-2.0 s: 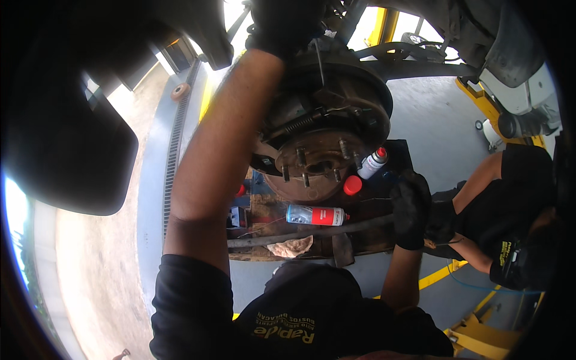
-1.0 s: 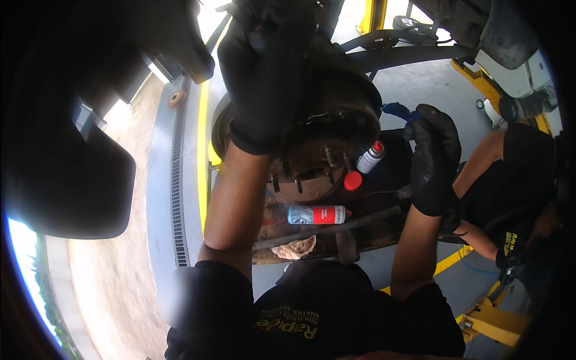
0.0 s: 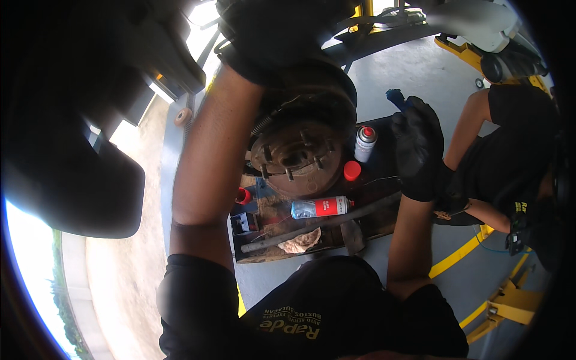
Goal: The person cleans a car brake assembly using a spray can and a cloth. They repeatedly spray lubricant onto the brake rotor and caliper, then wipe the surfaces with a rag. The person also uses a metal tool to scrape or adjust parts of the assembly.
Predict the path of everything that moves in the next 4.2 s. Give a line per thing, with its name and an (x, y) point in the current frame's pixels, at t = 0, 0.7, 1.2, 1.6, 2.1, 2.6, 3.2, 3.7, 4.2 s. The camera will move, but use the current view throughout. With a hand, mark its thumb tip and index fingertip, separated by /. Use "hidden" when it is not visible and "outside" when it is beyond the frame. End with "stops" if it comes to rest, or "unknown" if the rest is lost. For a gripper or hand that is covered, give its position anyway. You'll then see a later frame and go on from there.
small blue applicator stick: (398, 100) (328, 67) hidden hidden hidden hidden hidden hidden hidden
left hand: outside outside outside outside outside outside outside outside (52, 60)/(112, 11)
right hand: (415, 116)/(414, 100) (361, 76)/(362, 56) (314, 64)/(300, 46) (308, 61)/(289, 50) (317, 62)/(289, 47) (298, 65)/(288, 57) (297, 67)/(282, 61) (341, 154)/(339, 141) (356, 196)/(353, 191)

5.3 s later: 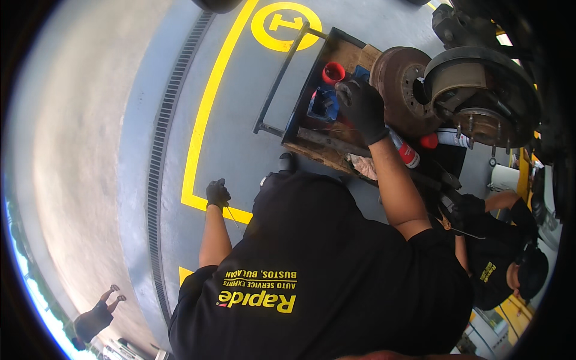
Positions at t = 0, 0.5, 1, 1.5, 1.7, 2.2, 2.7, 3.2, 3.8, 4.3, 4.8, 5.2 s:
thin screwdriver: (226, 205) (219, 212) (213, 182) (211, 128) (250, 116) (514, 122) hidden hidden (543, 147) (541, 135) stops
left hand: (229, 196)/(227, 194) (226, 196)/(222, 196) (215, 160)/(215, 160) (198, 104)/(199, 99) (228, 87)/(235, 89) (526, 105)/(537, 90) unknown
right hand: (337, 91)/(340, 87) (324, 111)/(327, 110) (340, 106)/(340, 102) (352, 107)/(351, 104) (376, 123)/(374, 118) (438, 186)/(438, 179) (449, 195)/(446, 189) (464, 182)/(461, 176) (509, 159)/(511, 152) (506, 144)/(515, 146) (502, 141)/(513, 140) (505, 140)/(514, 138)

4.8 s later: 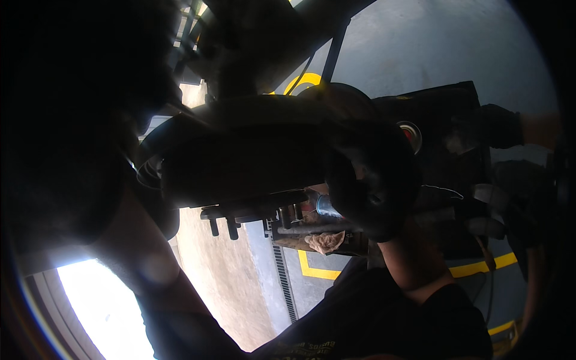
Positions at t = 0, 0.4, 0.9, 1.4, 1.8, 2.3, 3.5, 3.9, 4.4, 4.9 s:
thin screwdriver: (183, 108) (185, 106) (195, 103) (207, 94) (216, 88) hidden (244, 246) (231, 235) hidden hidden
left hand: (88, 55)/(96, 19) (84, 76)/(82, 27) unknown
right hand: (325, 156)/(323, 132) (310, 162)/(302, 140) (317, 161)/(311, 137) (315, 150)/(309, 126) (321, 150)/(319, 126) (427, 224)/(432, 198) (278, 212)/(279, 209) (329, 228)/(325, 221) (383, 228)/(375, 223) (381, 226)/(373, 220)

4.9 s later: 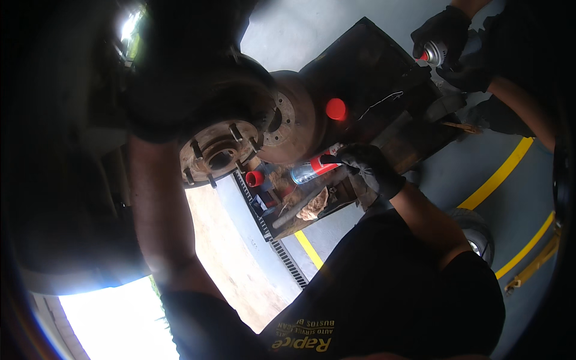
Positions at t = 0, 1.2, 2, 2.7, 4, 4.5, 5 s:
thin screwdriver: hidden (258, 33) (257, 34) hidden (243, 249) (243, 243) (248, 247)
small blue applicator stick: hidden hidden hidden (314, 104) (311, 192) (319, 199) (329, 196)
left hand: outside outside outside outside (233, 233)/(235, 233) (243, 225)/(241, 223) (243, 225)/(237, 214)
right hand: (348, 155)/(338, 154) (299, 96)/(298, 88) (284, 98)/(281, 87) (323, 114)/(323, 107) (323, 191)/(322, 188) (330, 202)/(329, 197) (344, 200)/(340, 195)

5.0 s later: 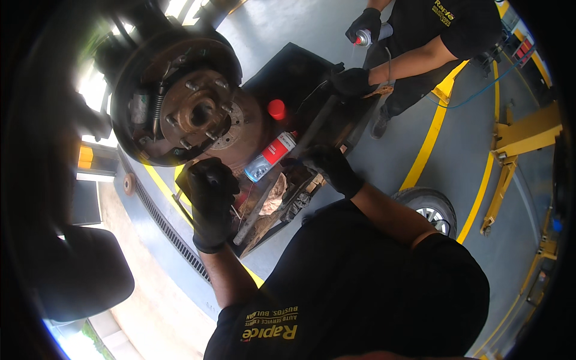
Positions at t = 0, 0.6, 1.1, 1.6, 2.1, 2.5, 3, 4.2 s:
thin screwdriver: (233, 208) (266, 163) (241, 53) (269, 38) hidden hidden hidden hidden
small blue applicator stick: (292, 162) (313, 136) (305, 128) (296, 120) (262, 106) (262, 100) (261, 93) (240, 94)
left hand: (225, 179)/(220, 164) (232, 135)/(218, 123) (222, 35)/(219, 14) (265, 31)/(269, 19) (286, 52)/(301, 30) (295, 36)/(287, 31) (285, 34)/(279, 36) (267, 18)/(267, 25)
right hand: (307, 159)/(302, 158) (327, 130)/(319, 130) (316, 131)/(309, 133) (313, 117)/(305, 115) (274, 108)/(270, 106) (253, 114)/(248, 108) (272, 100)/(269, 94) (247, 100)/(247, 91)

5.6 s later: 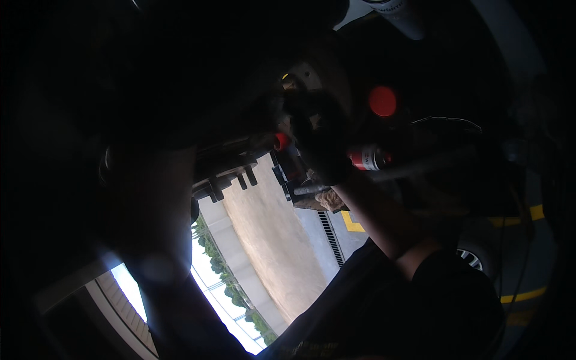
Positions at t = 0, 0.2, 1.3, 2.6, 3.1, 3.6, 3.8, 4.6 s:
stained beige rag: (330, 201) (330, 201) (330, 201) (330, 201) (330, 201) (330, 201) (330, 201) (275, 154)
left hand: (332, 9)/outside (347, 46)/(372, 18) (359, 242)/(354, 240) (181, 294)/(177, 289) (199, 289)/(192, 280) (183, 310)/(177, 300) (204, 282)/(204, 276) (267, 177)/(270, 169)
right hand: (292, 114)/(286, 103) (295, 109)/(289, 100) (281, 177)/(283, 175) unknown

